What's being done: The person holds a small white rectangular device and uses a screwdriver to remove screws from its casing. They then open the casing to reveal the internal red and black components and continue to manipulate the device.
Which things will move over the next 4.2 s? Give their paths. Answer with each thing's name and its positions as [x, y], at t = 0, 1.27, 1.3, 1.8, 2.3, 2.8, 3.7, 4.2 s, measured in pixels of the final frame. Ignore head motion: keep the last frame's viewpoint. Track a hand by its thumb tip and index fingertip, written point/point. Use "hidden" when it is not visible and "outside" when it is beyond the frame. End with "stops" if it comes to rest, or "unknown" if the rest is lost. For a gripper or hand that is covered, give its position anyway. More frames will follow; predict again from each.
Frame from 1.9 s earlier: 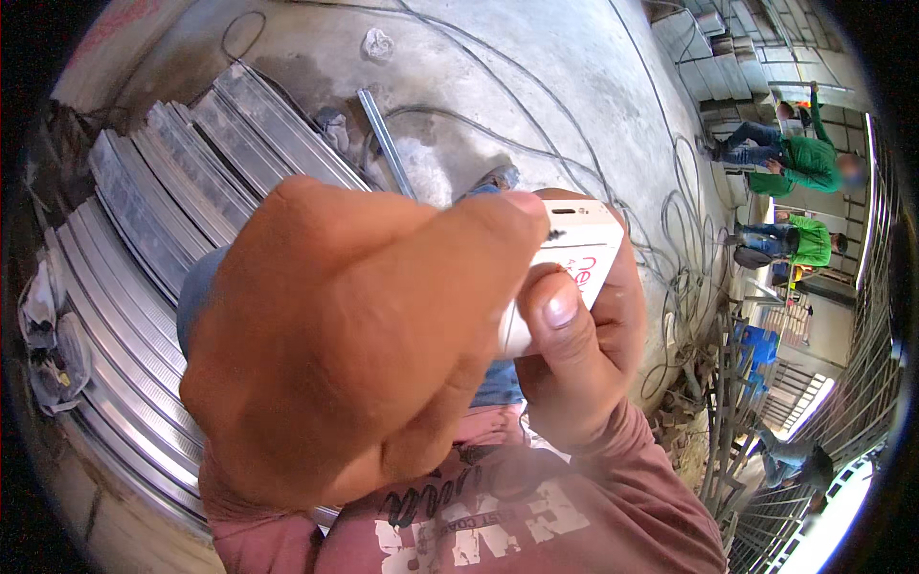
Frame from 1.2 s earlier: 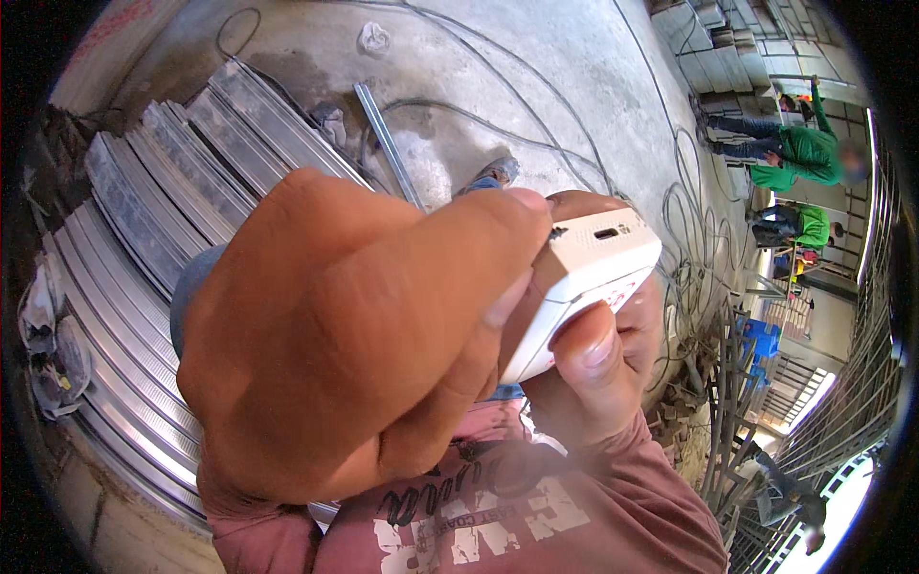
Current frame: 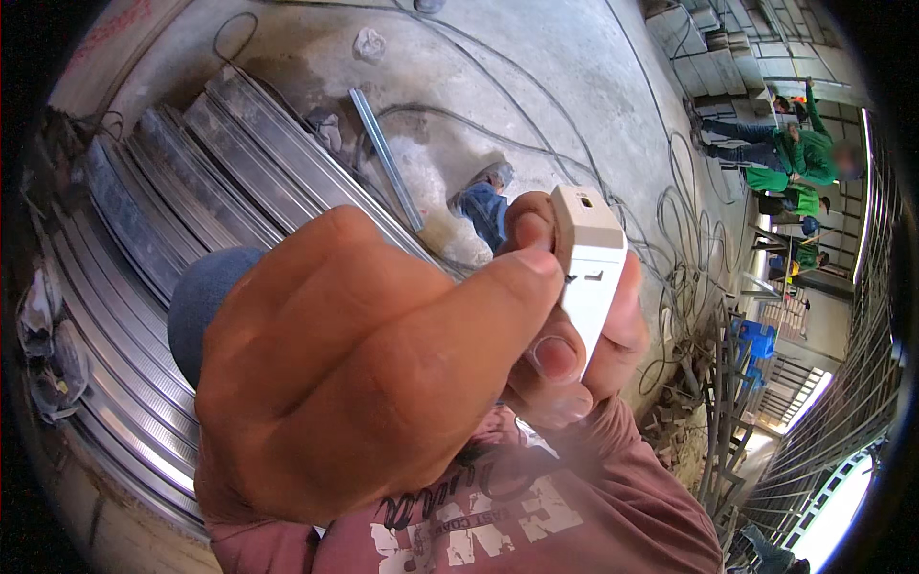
small white rectangular device with red lettering: [589, 273] [556, 267] [556, 266] [531, 257] [531, 253] [530, 250] [567, 249] [476, 354]
small black screw: [569, 278] [525, 256] [524, 255] [497, 236] [493, 224] [509, 231] [540, 243] [535, 187]
left hand: [510, 312]/[542, 275] [470, 267]/[470, 229] [469, 266]/[466, 230] [464, 231]/[456, 223] [486, 222]/[474, 220] [475, 214]/[465, 213] [504, 241]/[505, 227] [509, 203]/[498, 192]
right hand: [659, 237]/[509, 221] [604, 212]/[489, 210] [603, 212]/[486, 211] [570, 202]/[478, 207] [557, 201]/[480, 202] [550, 203]/[479, 199] [609, 215]/[530, 213] [498, 289]/[426, 321]

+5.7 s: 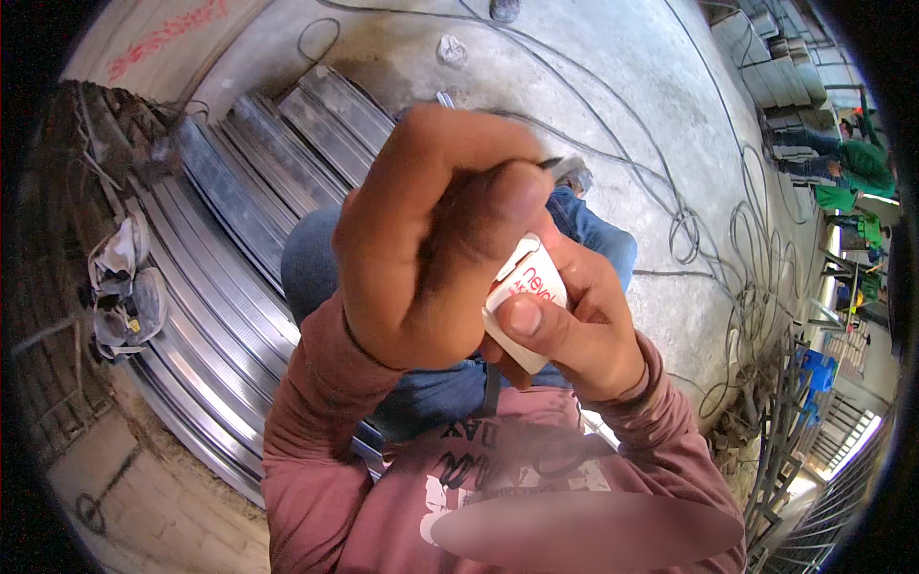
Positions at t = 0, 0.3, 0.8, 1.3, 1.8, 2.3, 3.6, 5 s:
small white rectangular device with red lettering: [526, 298] [518, 308] [541, 220] [592, 207] [588, 189] [567, 183] [536, 246] [493, 265]
small black screw: [550, 164] [504, 178] [528, 137] [577, 199] [568, 198] [554, 181] [537, 103] [450, 94]
left hand: [520, 184]/[510, 157] [481, 212]/[476, 175] [503, 145]/[497, 124] [555, 208]/[547, 194] [547, 200]/[541, 193] [539, 182]/[531, 182] [509, 119]/[524, 121] [428, 120]/[453, 107]
right hand: [513, 302]/[469, 272] [507, 312]/[454, 255] [570, 226]/[540, 134] [598, 230]/[582, 124] [578, 222]/[585, 127] [569, 204]/[564, 141] [513, 280]/[576, 112] [480, 300]/[517, 123]

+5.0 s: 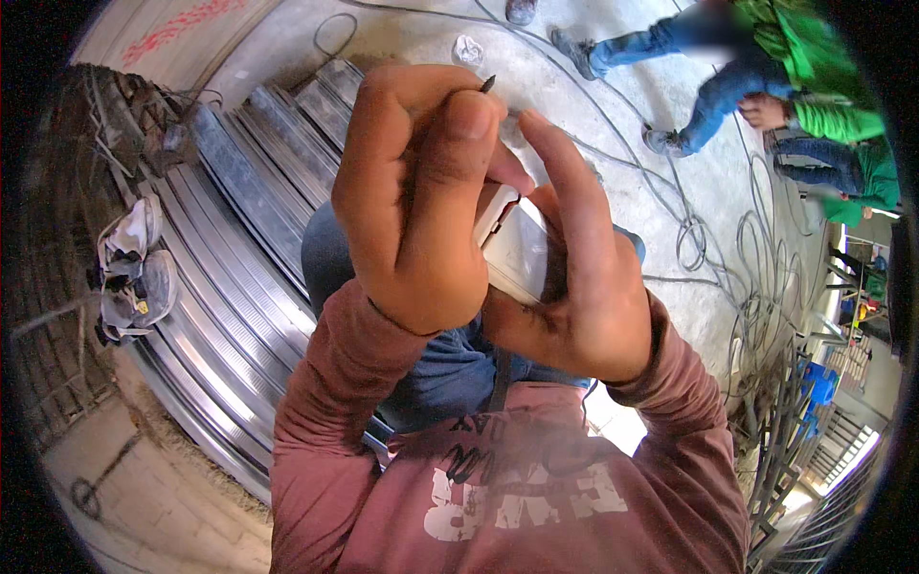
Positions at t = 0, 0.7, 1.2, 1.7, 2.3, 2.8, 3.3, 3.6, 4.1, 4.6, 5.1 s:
small white rectangular device with red lettering: [517, 247] [508, 243] [507, 243] [501, 245] [570, 223] [588, 241] [589, 246] [597, 255] [593, 280] [593, 267] [564, 242]
small black screw: [487, 85] [462, 71] [437, 69] [433, 72] [404, 64] hidden hidden hidden hidden hidden hidden
left hand: [467, 106]/[488, 98] [432, 95]/[464, 89] [410, 91]/[445, 77] [412, 95]/[442, 79] [394, 82]/[421, 39] [541, 183]/[550, 157] [576, 200]/[565, 204] [591, 237]/[570, 224] [580, 314]/[568, 259] [584, 244]/[572, 234] [568, 192]/[559, 212]
right hand: [499, 286]/[542, 117] [501, 292]/[537, 120] [494, 289]/[528, 122] [481, 288]/[514, 138] [623, 198]/[527, 199] [640, 203]/[542, 235] [640, 213]/[545, 250] [645, 245]/[526, 260] [638, 292]/[523, 277] [634, 251]/[514, 256] [640, 212]/[512, 234]

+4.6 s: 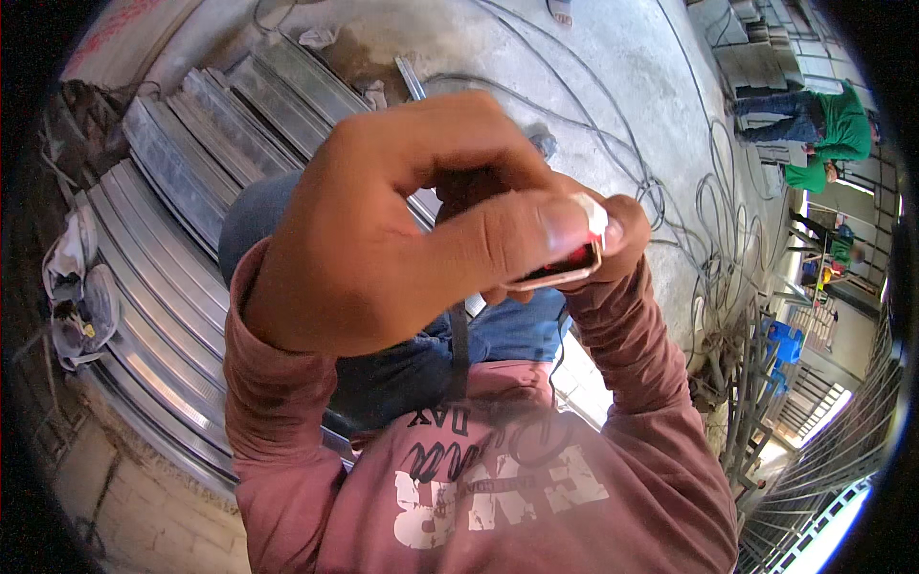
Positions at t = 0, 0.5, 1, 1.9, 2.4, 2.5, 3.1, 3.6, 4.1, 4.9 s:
small white rectangular device with red lettering: [572, 255] [534, 225] [542, 219] [590, 252] [594, 256] [591, 258] [626, 249] [602, 253] [608, 135] [593, 126]
small black screw: hidden hidden hidden hidden hidden hidden [506, 104] [531, 116] [439, 65] [520, 92]
left hand: [568, 233]/[545, 215] [544, 161]/[527, 185] [555, 267]/[519, 188] [559, 244]/[537, 211] [564, 254]/[538, 217] [546, 280]/[532, 217] [589, 423]/[568, 143] [596, 365]/[585, 131] [416, 89]/[435, 4] [471, 111]/[472, 69]
right hand: [621, 233]/[468, 240] [625, 183]/[464, 215] [607, 203]/[458, 213] [625, 239]/[459, 232] [663, 253]/[483, 232] [646, 272]/[485, 223] [624, 331]/[610, 183] [592, 319]/[624, 169] [560, 243]/[622, 90] [555, 190]/[640, 88]

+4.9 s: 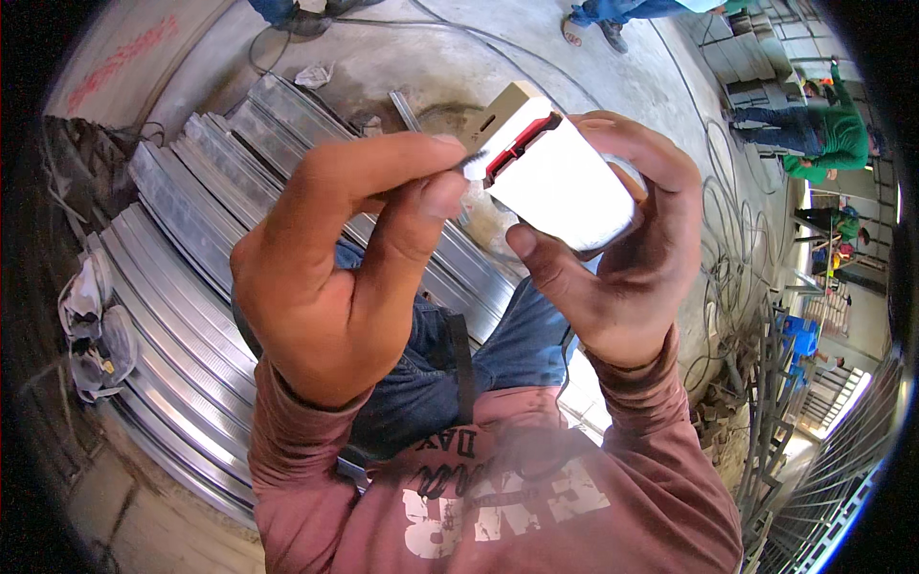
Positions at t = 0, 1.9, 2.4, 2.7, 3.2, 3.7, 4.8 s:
small white rectangular device with red lettering: [553, 172] [562, 209] [559, 215] [563, 214] [555, 215] [551, 222] [583, 283]
small black screw: [472, 158] [493, 209] [495, 216] [500, 218] [494, 223] [494, 231] [549, 220]
left hand: [430, 182]/[427, 143] [459, 214]/[453, 183] [455, 223]/[450, 192] [453, 220]/[452, 194] [449, 232]/[446, 203] [449, 236]/[446, 207] [552, 330]/[544, 235]
right hand: [525, 235]/[593, 130] [559, 307]/[559, 156] [555, 303]/[559, 155] [555, 302]/[557, 157] [546, 311]/[553, 157] [551, 325]/[544, 164] [640, 284]/[505, 204]

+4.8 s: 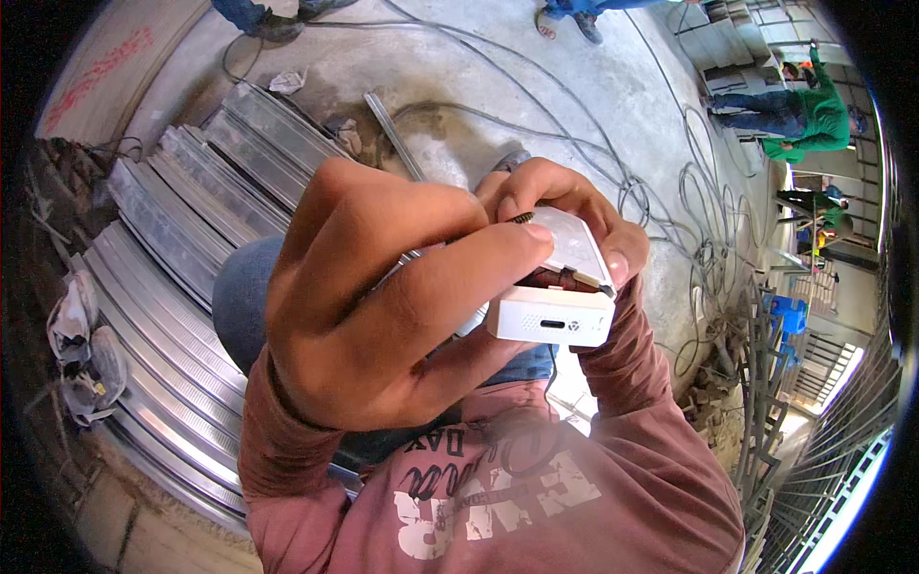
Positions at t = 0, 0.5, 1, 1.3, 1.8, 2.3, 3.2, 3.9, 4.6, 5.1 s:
small white rectangular device with red lettering: [560, 280] [495, 213] [502, 239] [515, 233] [530, 264] [535, 270] [536, 244] [543, 235] [504, 196] [516, 192]
left hand: [531, 330]/[515, 235] [454, 230]/[420, 159] [454, 250]/[467, 199] [451, 242]/[468, 214] [489, 280]/[475, 217] [504, 284]/[474, 219] [488, 244]/[465, 177] [478, 230]/[449, 172] [342, 146]/[363, 93] [430, 181]/[446, 130]
right hand: [620, 278]/[478, 203] [576, 204]/[441, 194] [578, 218]/[443, 213] [587, 200]/[453, 206] [622, 224]/[487, 235] [617, 231]/[477, 240] [584, 190]/[437, 204] [575, 183]/[443, 212] [568, 220]/[461, 143] [560, 186]/[481, 143]

